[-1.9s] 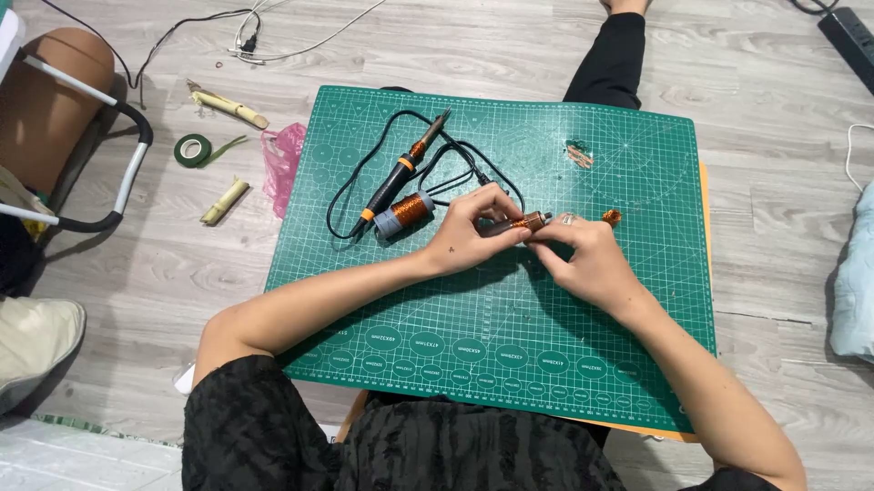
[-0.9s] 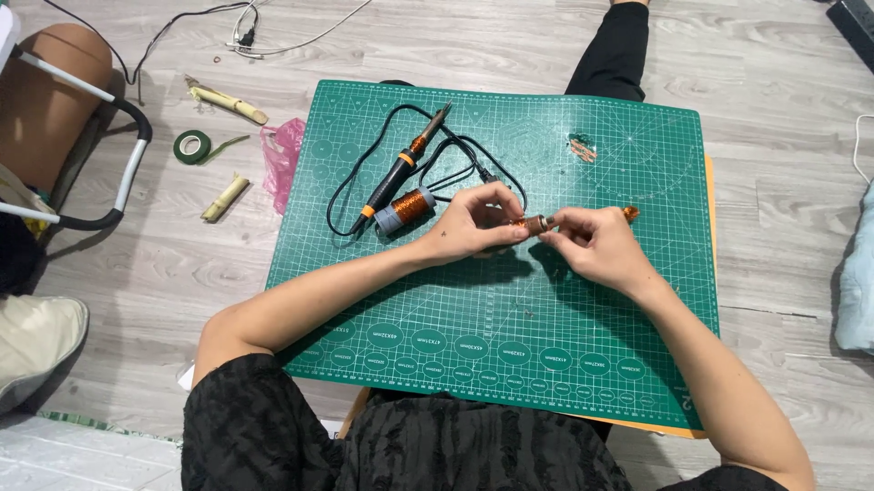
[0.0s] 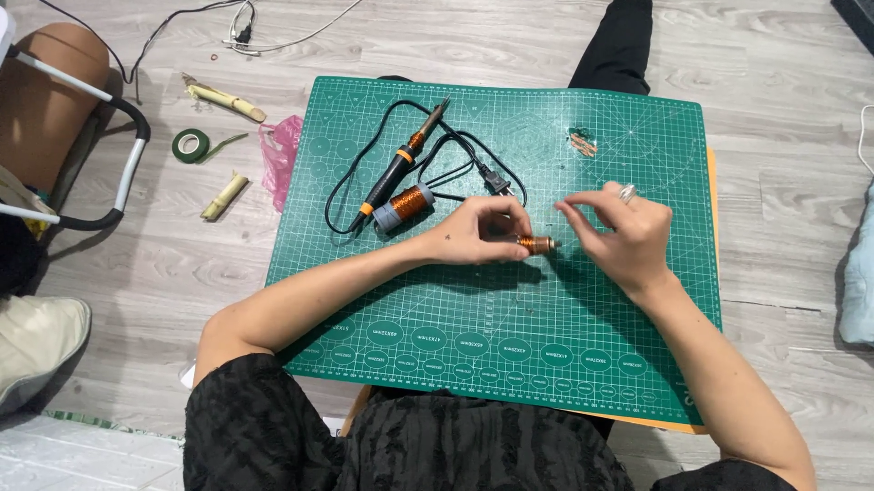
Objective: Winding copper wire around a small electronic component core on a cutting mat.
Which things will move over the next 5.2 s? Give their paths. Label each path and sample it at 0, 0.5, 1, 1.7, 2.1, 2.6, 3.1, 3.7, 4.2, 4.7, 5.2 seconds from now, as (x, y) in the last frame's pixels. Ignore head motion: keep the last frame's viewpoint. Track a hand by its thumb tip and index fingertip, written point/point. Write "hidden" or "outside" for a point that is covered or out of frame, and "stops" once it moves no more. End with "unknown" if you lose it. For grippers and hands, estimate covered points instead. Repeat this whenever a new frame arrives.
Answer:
brown cylindrical core with copper winding: (523, 244) (501, 207) (266, 97) (373, 184) (512, 238) (507, 243) (508, 243) (505, 247) (499, 236) (503, 243) (490, 206)
left hand: (525, 251)/(526, 233) (501, 195)/(500, 190) (260, 79)/(249, 68) (376, 170)/(370, 163) (519, 231)/(515, 229) (514, 236)/(511, 232) (515, 237)/(510, 233) (511, 241)/(508, 237) (505, 233)/(501, 228) (509, 239)/(506, 232) (487, 198)/(481, 195)
right hand: (562, 197)/(568, 201) (619, 163)/(616, 185) (558, 195)/(571, 219) (559, 237)/(565, 257) (616, 489)/(595, 490) outside outside (639, 467)/(652, 461) outside (695, 472)/(672, 490) (500, 237)/(503, 213)

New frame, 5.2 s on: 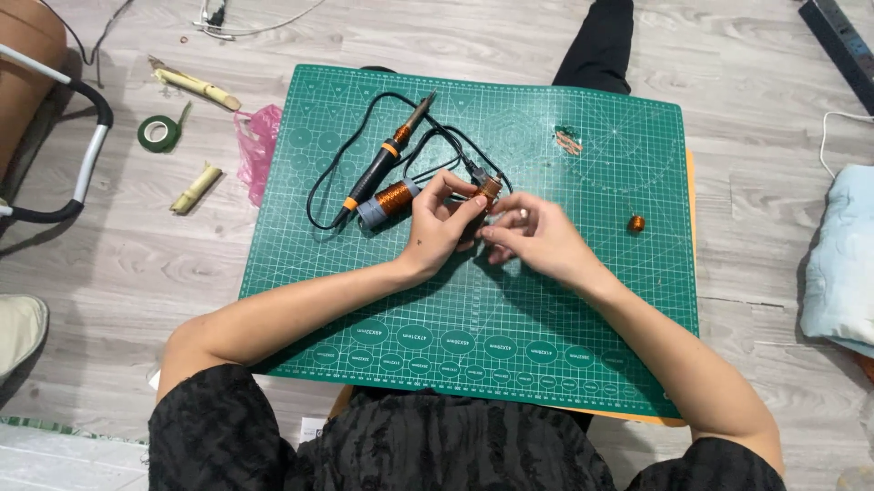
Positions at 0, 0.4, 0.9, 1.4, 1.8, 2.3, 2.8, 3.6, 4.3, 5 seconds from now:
brown cylindrical core with copper winding: (481, 203) (483, 205) (475, 204) (479, 209) (499, 232) (508, 251) (496, 220) (512, 223) (500, 228) (500, 218)
left hand: (477, 195)/(471, 192) (481, 196)/(477, 194) (475, 193)/(470, 190) (477, 195)/(472, 193) (499, 228)/(495, 218) (510, 268)/(520, 237) (510, 236)/(503, 207) (508, 234)/(514, 204) (508, 240)/(509, 213) (501, 228)/(504, 200)
right hand: (490, 234)/(493, 210) (486, 231)/(489, 223) (507, 224)/(504, 221) (519, 206)/(509, 206) (523, 224)/(512, 221) (515, 215)/(514, 211) (514, 205)/(519, 218) (524, 203)/(522, 196) (519, 210)/(524, 217) (528, 211)/(522, 208)

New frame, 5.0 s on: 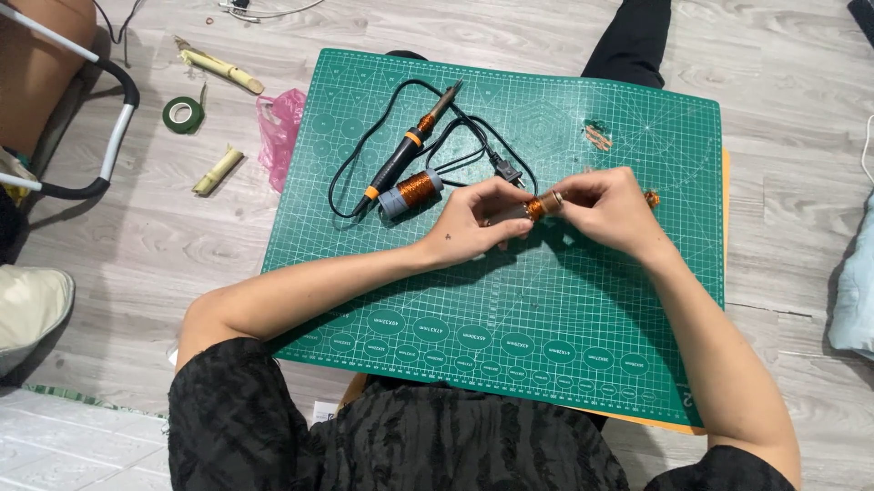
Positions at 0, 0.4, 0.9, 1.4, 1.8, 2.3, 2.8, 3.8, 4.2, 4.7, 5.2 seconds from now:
brown cylindrical core with copper winding: (524, 211) (532, 235) (518, 204) (525, 211) (533, 239) (523, 209) (522, 202) (514, 190) (526, 213) (533, 240) (529, 225)
left hand: (525, 222)/(529, 193) (534, 248)/(537, 189) (523, 213)/(522, 192) (525, 219)/(529, 194) (534, 252)/(538, 203) (530, 221)/(528, 196) (520, 211)/(522, 186) (515, 195)/(513, 177) (530, 221)/(532, 196) (533, 256)/(543, 195) (535, 239)/(537, 209)
right hand: (554, 205)/(548, 202) (545, 202)/(552, 201) (541, 203)/(548, 212) (559, 203)/(549, 198) (550, 199)/(554, 198) (539, 209)/(552, 215) (552, 201)/(541, 204) (544, 195)/(543, 204) (562, 201)/(545, 194) (545, 189)/(558, 192) (554, 179)/(561, 183)

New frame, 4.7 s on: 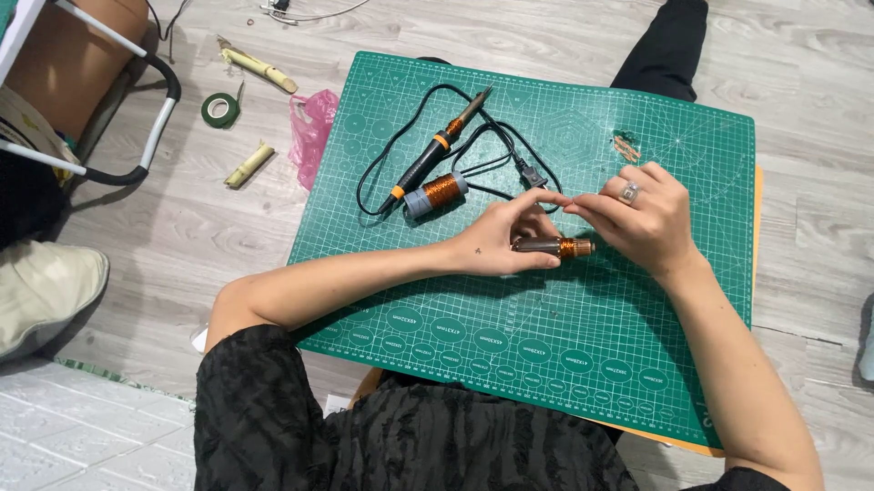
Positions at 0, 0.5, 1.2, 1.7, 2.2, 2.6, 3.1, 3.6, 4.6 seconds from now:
brown cylindrical core with copper winding: (554, 247) (552, 231) (535, 199) (555, 246) (546, 221) (542, 200) (549, 211) (538, 201) (521, 187)
left hand: (554, 262)/(568, 202) (557, 246)/(561, 216) (536, 202)/(536, 181) (555, 262)/(564, 210) (557, 234)/(560, 209) (543, 207)/(542, 183) (545, 212)/(552, 190) (536, 196)/(545, 184) (521, 178)/(525, 178)
right hand: (570, 196)/(583, 199) (580, 187)/(586, 191) (571, 217)/(569, 217) (576, 202)/(582, 207) (578, 210)/(586, 217) (578, 201)/(568, 207) (577, 210)/(573, 219) (571, 212)/(566, 212) (576, 185)/(582, 160)

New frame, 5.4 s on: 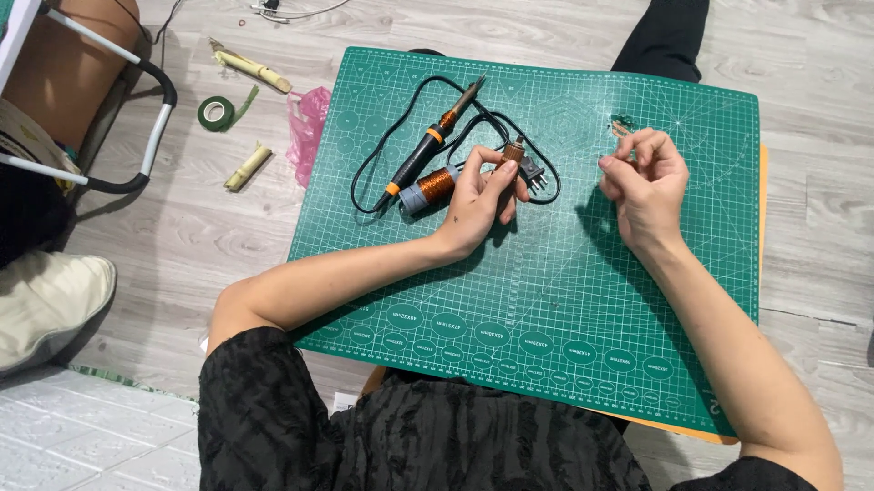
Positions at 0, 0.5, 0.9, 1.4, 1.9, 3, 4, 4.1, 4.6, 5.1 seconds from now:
small copper wire bundle: hidden hidden (667, 136) (658, 146) (654, 137) (653, 129) (669, 134) (668, 125) (687, 128) (684, 132)
right hand: (605, 158)/(641, 166) (643, 127)/(649, 119) (643, 127)/(656, 126) (625, 137)/(636, 126) (642, 134)/(659, 110) (662, 130)/(667, 116) (642, 129)/(647, 121) (652, 127)/(660, 114) (700, 133)/(701, 106) (700, 140)/(709, 122)

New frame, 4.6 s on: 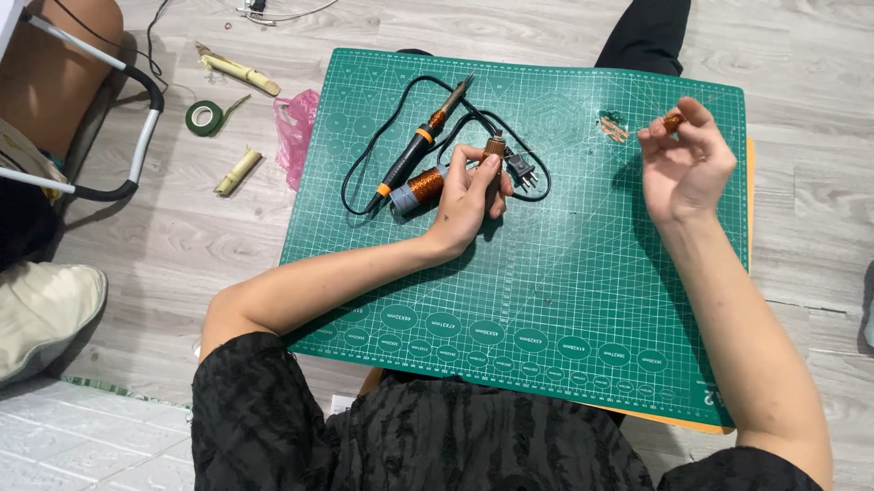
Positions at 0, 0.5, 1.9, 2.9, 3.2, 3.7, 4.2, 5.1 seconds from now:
brown cylindrical core with copper winding: (493, 164) (492, 165) (504, 174) (522, 200) (535, 228) (542, 227) (531, 196) (529, 197)
left hand: (493, 161)/(488, 161) (491, 160)/(488, 160) (504, 167)/(506, 166) (517, 187)/(523, 182) (545, 236)/(548, 217) (546, 237)/(550, 205) (536, 203)/(532, 184) (530, 196)/(527, 176)
right hand: (686, 126)/(686, 99) (686, 133)/(695, 115) (608, 170)/(580, 156) (562, 194)/(534, 195) (549, 194)/(545, 188) (561, 176)/(569, 175) (570, 171)/(571, 173) (559, 194)/(551, 195)

